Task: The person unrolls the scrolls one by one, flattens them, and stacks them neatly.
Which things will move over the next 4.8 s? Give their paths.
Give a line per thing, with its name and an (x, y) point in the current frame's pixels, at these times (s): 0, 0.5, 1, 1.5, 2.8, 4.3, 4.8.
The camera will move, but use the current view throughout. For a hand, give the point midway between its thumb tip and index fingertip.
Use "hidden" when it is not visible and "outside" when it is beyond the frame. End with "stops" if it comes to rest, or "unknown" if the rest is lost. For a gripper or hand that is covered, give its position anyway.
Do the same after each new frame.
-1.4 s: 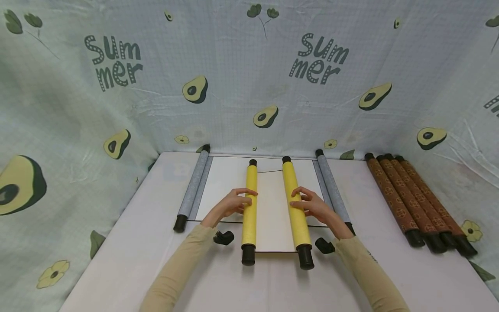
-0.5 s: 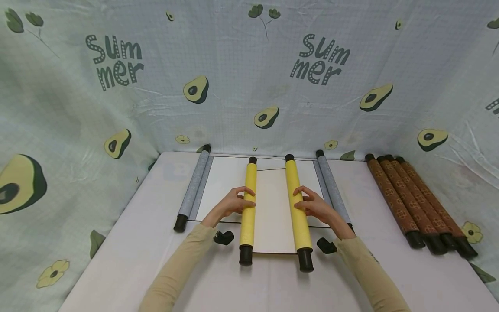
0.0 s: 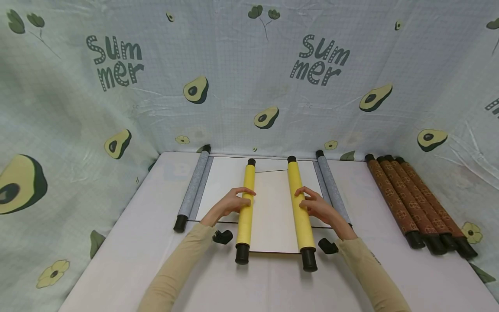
left hand: (249, 199) (249, 200) (248, 199) (246, 199) (243, 200) (240, 200) (238, 198)
right hand: (293, 200) (291, 200) (292, 201) (295, 200) (297, 199) (301, 198) (306, 197)

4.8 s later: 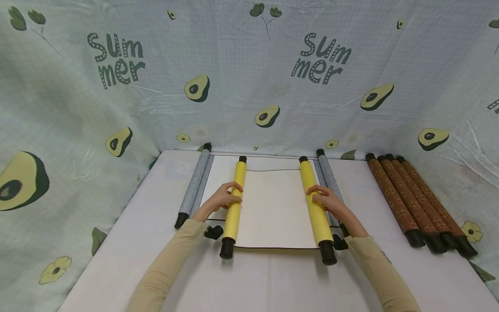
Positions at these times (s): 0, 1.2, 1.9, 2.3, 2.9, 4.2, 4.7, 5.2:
left hand: (239, 196) (235, 196) (236, 197) (235, 196) (233, 194) (227, 195) (226, 193) (223, 194)
right hand: (307, 196) (310, 196) (310, 197) (313, 196) (316, 195) (319, 197) (321, 196) (323, 195)

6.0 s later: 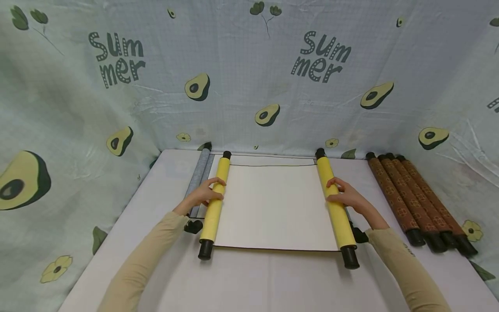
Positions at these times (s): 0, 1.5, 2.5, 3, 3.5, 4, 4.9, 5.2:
left hand: (221, 191) (217, 193) (213, 193) (210, 192) stops
right hand: (324, 193) (327, 193) (331, 194) (332, 193) (336, 191) (337, 190) (335, 195) (336, 197)

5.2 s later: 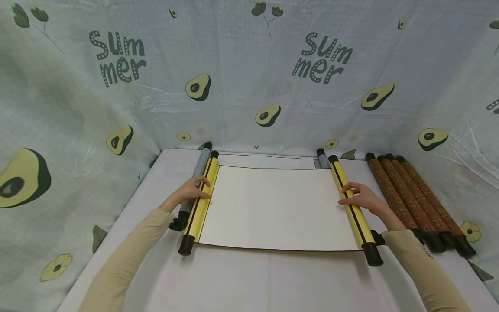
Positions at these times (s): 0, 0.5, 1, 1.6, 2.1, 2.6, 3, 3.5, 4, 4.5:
yellow scroll with black ends: (275, 205) (276, 206) (276, 207) (278, 207) (278, 206) (279, 206) (279, 205) (280, 202) (282, 199) (282, 197)
left hand: (207, 191) (205, 191) (204, 192) (203, 191) (203, 192) (201, 189) (199, 185) (199, 181) (200, 180) (203, 181)
right hand: (336, 197) (340, 197) (344, 198) (347, 197) (345, 201) (350, 200) (351, 199) (356, 196) stops

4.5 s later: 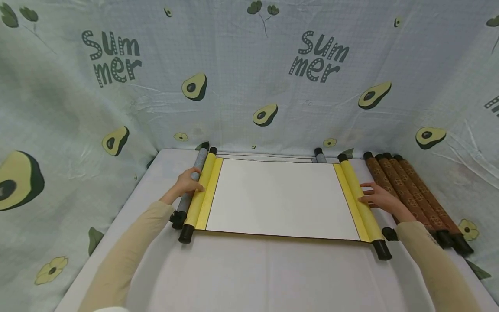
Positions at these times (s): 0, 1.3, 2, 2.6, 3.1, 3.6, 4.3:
yellow scroll with black ends: (279, 197) (279, 200) (277, 200) (276, 196) (274, 188) stops
left hand: (200, 181) (202, 213) (198, 239) (197, 235) (197, 224) (197, 219) (199, 218)
right hand: (355, 192) (353, 217) (361, 247) (363, 243) (357, 234) (354, 228) (354, 226)

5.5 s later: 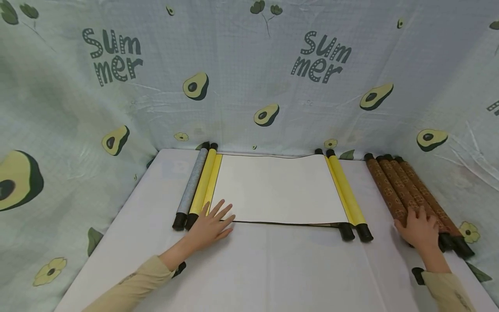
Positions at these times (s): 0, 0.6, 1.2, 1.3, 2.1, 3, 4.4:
brown patterned scroll: (402, 198) (402, 198) (398, 199) (397, 198) (367, 181) (284, 196) (273, 203)
left hand: (229, 224) (241, 226) (241, 225) (240, 224) (238, 218) (239, 222) (250, 200)
right hand: (400, 215) (403, 214) (400, 216) (399, 214) (374, 199) (291, 209) (281, 203)

